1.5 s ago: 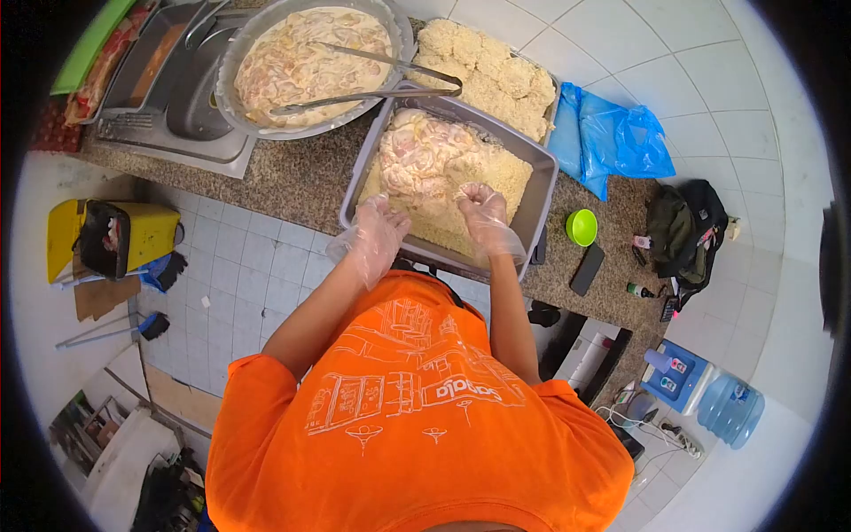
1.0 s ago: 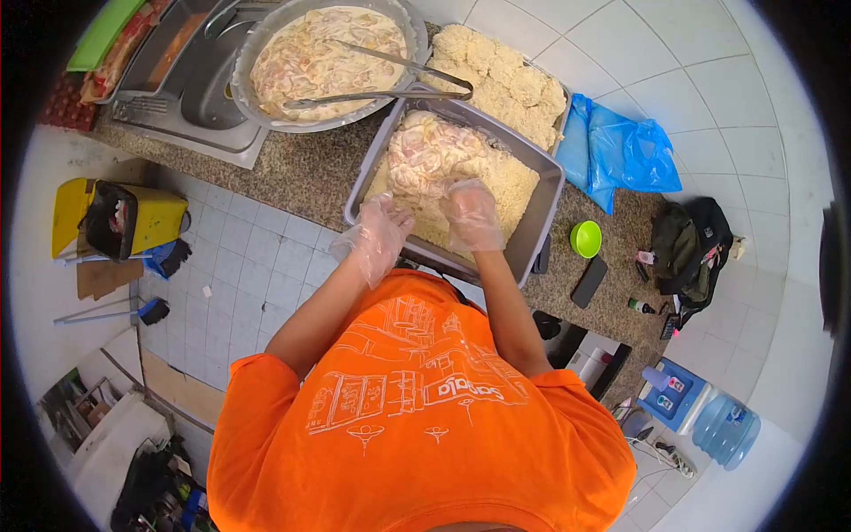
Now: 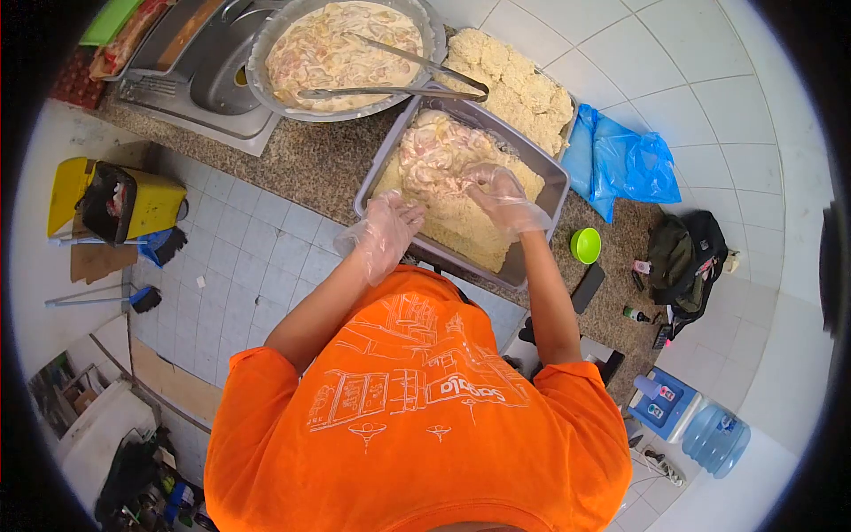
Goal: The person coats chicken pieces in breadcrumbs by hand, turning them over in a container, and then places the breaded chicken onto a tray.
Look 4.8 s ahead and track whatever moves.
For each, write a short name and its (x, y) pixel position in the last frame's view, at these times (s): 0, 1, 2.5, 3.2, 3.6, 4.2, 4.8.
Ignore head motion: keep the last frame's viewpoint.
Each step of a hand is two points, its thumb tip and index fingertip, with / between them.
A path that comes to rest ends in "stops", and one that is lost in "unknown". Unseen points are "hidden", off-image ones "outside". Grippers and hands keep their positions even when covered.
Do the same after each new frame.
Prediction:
chicken piece: (460, 185) (496, 208) (514, 197) (531, 208) (500, 206) hidden hidden
left hand: (395, 191)/(405, 197) (426, 194)/(432, 202) (452, 203)/(456, 214) (448, 204)/(450, 217) (476, 209)/(484, 217) (489, 215)/(487, 225) (475, 206)/(475, 213)
right hand: (470, 182)/(473, 172) (531, 194)/(530, 191) (521, 196)/(521, 197) (533, 204)/(532, 207) (519, 195)/(521, 195) (490, 231)/(486, 235) (507, 199)/(508, 194)

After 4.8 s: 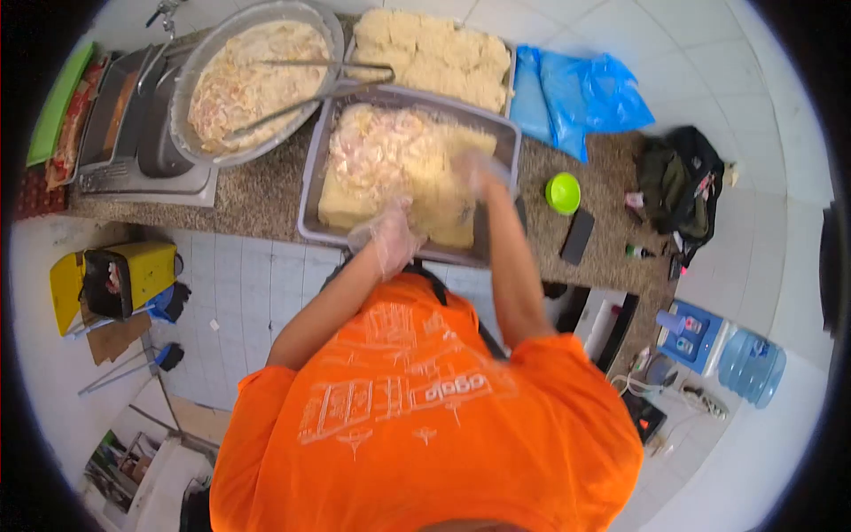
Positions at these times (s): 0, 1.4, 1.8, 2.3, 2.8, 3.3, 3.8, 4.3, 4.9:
chicken piece: hidden (456, 185) (461, 162) (473, 179) (437, 208) (437, 208) (436, 211) hidden hidden
right hand: (459, 169)/(461, 163) (460, 191)/(472, 185) (464, 157)/(464, 142) (480, 183)/(481, 162) (451, 148)/(456, 154) (465, 184)/(463, 176) (443, 197)/(441, 195) (451, 226)/(456, 234) (463, 179)/(462, 183)

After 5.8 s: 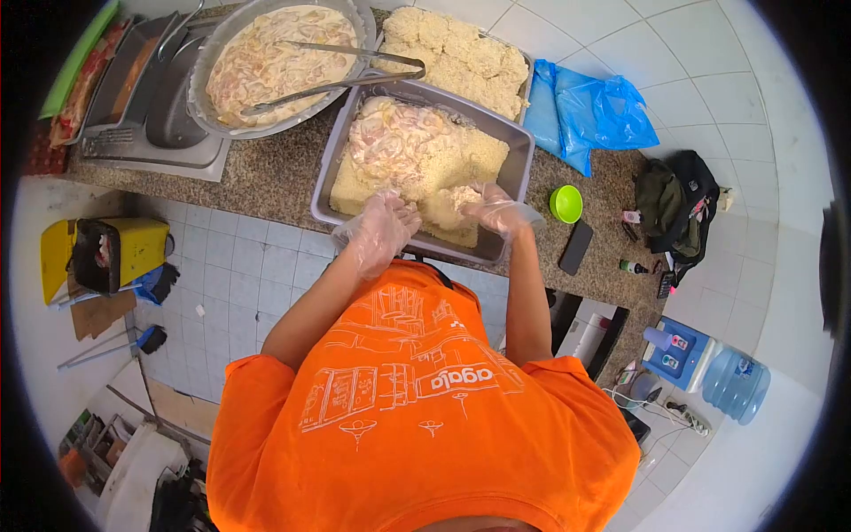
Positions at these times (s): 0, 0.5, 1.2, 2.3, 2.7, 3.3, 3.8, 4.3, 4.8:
chicken piece: (464, 199) (494, 143) (513, 56) (511, 98) (496, 104) (512, 104) stops
chicken piece: hidden hidden hidden hidden hidden hidden (414, 183) (431, 186) (426, 173)
left hand: (392, 190)/(405, 199) (385, 190)/(403, 198) (383, 190)/(398, 195) (386, 188)/(399, 193) (380, 190)/(393, 194) (375, 187)/(394, 195) (357, 183)/(378, 192) (347, 184)/(371, 188) (342, 186)/(364, 189)
right hand: (464, 204)/(470, 184) (516, 137)/(513, 123) (540, 51)/(530, 45) (506, 81)/(525, 59) (489, 90)/(499, 59) (449, 180)/(448, 171) (417, 188)/(435, 185) (436, 186)/(453, 176) (424, 181)/(438, 170)

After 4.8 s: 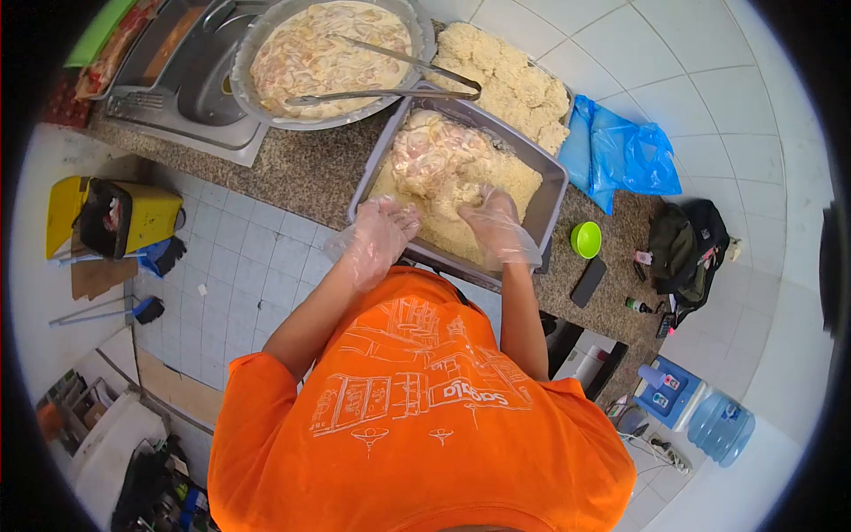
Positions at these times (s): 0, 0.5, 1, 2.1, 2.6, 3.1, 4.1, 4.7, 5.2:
chicken piece: (468, 196) (467, 194) (453, 202) (485, 211) (485, 211) (485, 211) (489, 226) (492, 200) (497, 200)
left hand: (386, 195)/(403, 201) (366, 215)/(388, 215) (375, 217)/(397, 220) (467, 196)/(474, 204) (479, 185)/(495, 191) (430, 201)/(433, 211) (485, 203)/(504, 208) (447, 192)/(449, 200) (440, 200)/(441, 207)
right hand: (467, 204)/(480, 195) (469, 200)/(473, 193) (451, 212)/(459, 198) (494, 237)/(495, 233) (521, 216)/(516, 211) (501, 194)/(504, 192) (505, 213)/(495, 216) (509, 186)/(508, 189) (496, 206)/(506, 201)

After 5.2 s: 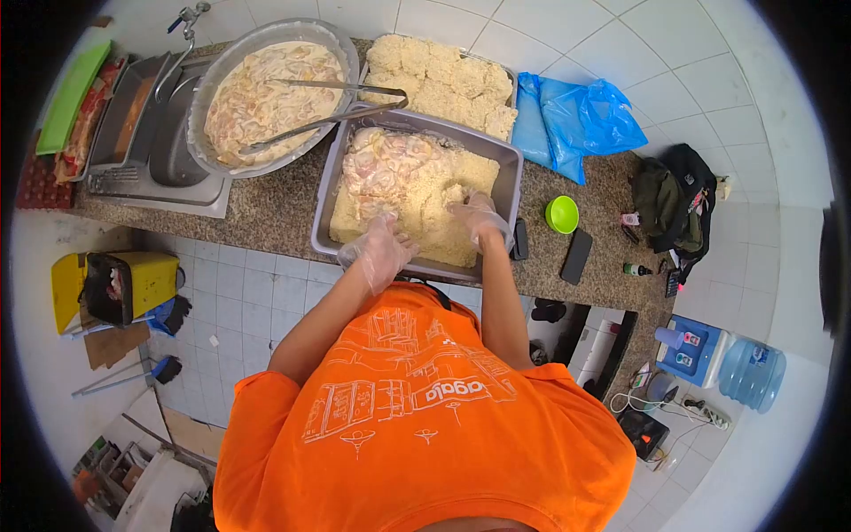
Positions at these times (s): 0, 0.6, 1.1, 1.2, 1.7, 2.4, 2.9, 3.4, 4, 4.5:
chicken piece: (455, 197) (480, 148) (499, 80) stops
chicken piece: hidden hidden hidden hidden hidden (386, 189) (383, 208) (428, 211) (435, 209) (440, 207)
left hand: (393, 211)/(402, 217) (385, 212)/(397, 224) (381, 216)/(394, 225) (381, 217)/(394, 225) (376, 213)/(389, 221) (350, 215)/(372, 217) (336, 221)/(357, 219) (342, 204)/(353, 203) (414, 186)/(427, 193) (374, 204)/(380, 207)
right hand: (454, 203)/(465, 196) (493, 145)/(492, 127) (506, 71)/(507, 70) (505, 68)/(513, 62) (500, 71)/(516, 53) (433, 191)/(431, 187) (392, 213)/(404, 205) (450, 210)/(465, 209) (471, 209)/(471, 218) (456, 202)/(460, 202)

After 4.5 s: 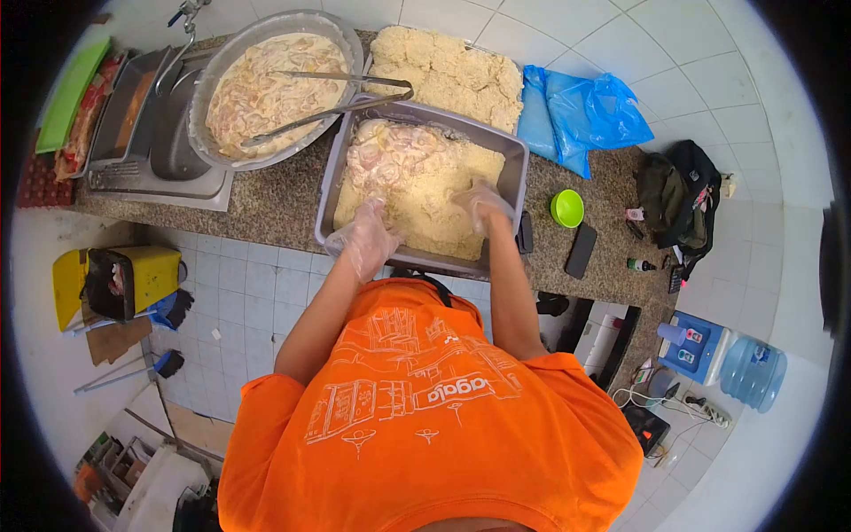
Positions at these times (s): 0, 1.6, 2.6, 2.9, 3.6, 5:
chicken piece: (445, 199) (463, 176) (476, 123) (420, 56) (381, 69) (384, 74)
chicken piece: hidden hidden hidden hidden (417, 145) (462, 153)
right hand: (461, 195)/(465, 194) (466, 183)/(467, 181) (484, 124)/(493, 106) (430, 51)/(429, 44) (378, 62)/(368, 46) (468, 161)/(476, 155)

